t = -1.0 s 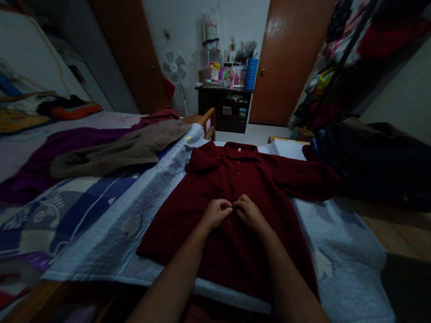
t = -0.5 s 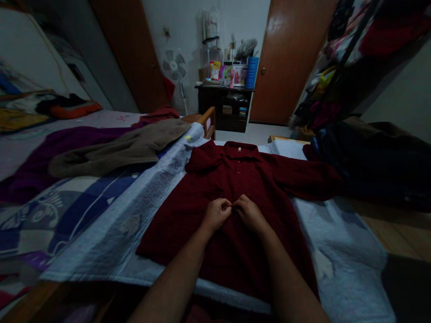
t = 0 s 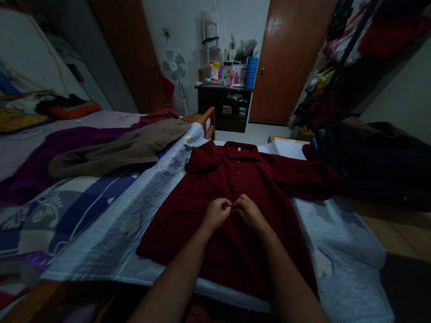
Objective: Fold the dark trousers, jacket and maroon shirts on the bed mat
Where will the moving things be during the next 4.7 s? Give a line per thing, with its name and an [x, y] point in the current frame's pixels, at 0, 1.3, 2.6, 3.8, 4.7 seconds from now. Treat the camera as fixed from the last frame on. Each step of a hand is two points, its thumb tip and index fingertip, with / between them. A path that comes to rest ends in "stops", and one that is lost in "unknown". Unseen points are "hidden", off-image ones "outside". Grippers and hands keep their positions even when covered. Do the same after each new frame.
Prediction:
left hand: [229, 208]/[233, 209] [228, 208]/[232, 208] [178, 195]/[181, 195] [214, 256]/[222, 253] [213, 274]/[221, 277]
right hand: [238, 208]/[232, 209] [238, 211]/[237, 209] [265, 197]/[264, 195] [245, 233]/[240, 230] [232, 268]/[227, 271]

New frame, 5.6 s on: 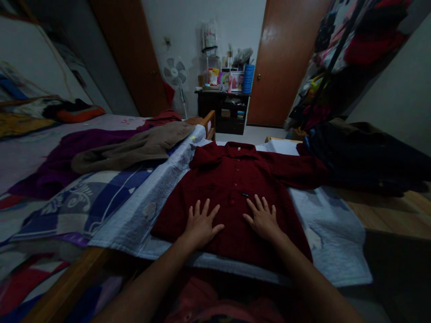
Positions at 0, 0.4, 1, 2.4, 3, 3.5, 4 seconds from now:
left hand: [223, 225]/[219, 206] [211, 195]/[212, 185] [219, 188]/[218, 181] [217, 155]/[216, 151] [225, 156]/[220, 151] unknown
right hand: [244, 215]/[247, 200] [232, 204]/[232, 191] [241, 192]/[242, 181] [245, 165]/[249, 160] [251, 158]/[254, 159] [263, 151]/[263, 152] [267, 153]/[267, 152]

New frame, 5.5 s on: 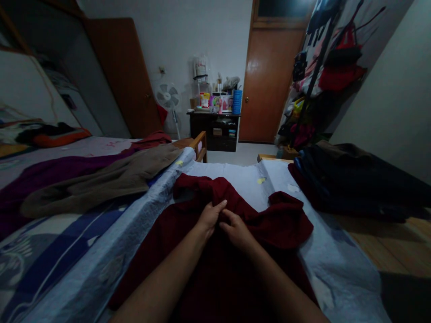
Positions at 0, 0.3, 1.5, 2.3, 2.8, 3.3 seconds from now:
maroon button-up shirt: [219, 247] [218, 251] [216, 252] [231, 249] [224, 247] [221, 247]
left hand: [228, 202]/[227, 201] [220, 216]/[221, 210] [216, 250]/[224, 246] [182, 207]/[188, 206] [183, 231]/[186, 226] [189, 253]/[186, 237]
right hand: [221, 225]/[214, 211] [234, 227]/[227, 224] [222, 201]/[220, 202] [288, 187]/[284, 185] [261, 216]/[256, 190] [240, 211]/[238, 194]

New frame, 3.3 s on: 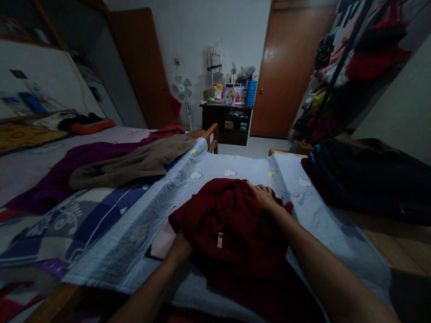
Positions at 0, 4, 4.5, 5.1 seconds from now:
maroon button-up shirt: [229, 229] [236, 218] [221, 197] [224, 188]
left hand: [201, 229]/[199, 217] [204, 181]/[205, 180] [200, 159]/[199, 156] [209, 157]/[207, 149]
right hand: [248, 199]/[248, 184] [308, 201]/[299, 207] unknown

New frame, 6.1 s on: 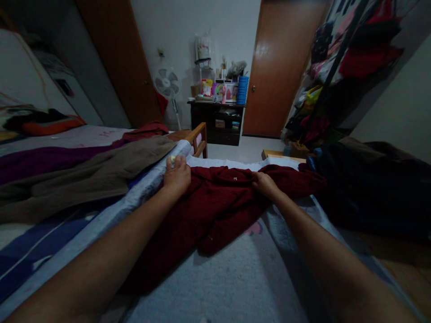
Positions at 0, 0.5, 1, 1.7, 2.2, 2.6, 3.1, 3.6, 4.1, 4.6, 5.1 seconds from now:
maroon button-up shirt: [209, 206] [218, 205] [221, 201] [211, 202] [204, 203] [210, 226] [217, 235] [218, 234] [220, 230] [221, 230] [219, 226]
left hand: [188, 174]/[194, 170] [220, 182]/[222, 179] [221, 179]/[222, 167] [188, 263]/[197, 220] [150, 252]/[168, 228] [139, 239]/[154, 226] [155, 302]/[180, 266] [157, 274]/[168, 272] [167, 253]/[173, 252] [187, 258]/[197, 242] [177, 269]/[197, 249]
right hand: [255, 183]/[251, 177] [252, 179]/[249, 177] [246, 185]/[245, 177] [218, 240]/[223, 224] [231, 241]/[223, 233] [303, 259]/[290, 254] outside/[258, 284] [268, 296]/[259, 291] [274, 261]/[273, 268] [329, 278]/[345, 296] [269, 288]/[262, 264]

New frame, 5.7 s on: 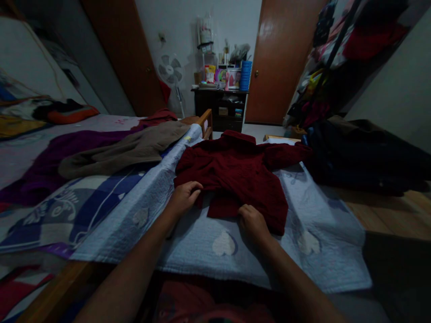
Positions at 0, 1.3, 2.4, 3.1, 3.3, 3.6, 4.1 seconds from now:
maroon button-up shirt: [233, 178] [233, 184] stops
left hand: [200, 191]/[205, 191] [215, 216]/[219, 214] [214, 206]/[218, 205] [232, 238]/[235, 238] [229, 244]/[232, 243] [226, 245]/[229, 234] [219, 236]/[226, 231]
right hand: [243, 217]/[237, 217] [238, 229]/[230, 225] [231, 233]/[228, 224] [244, 222]/[241, 222] [240, 237]/[235, 235] [238, 237]/[231, 230] [254, 226]/[243, 222]

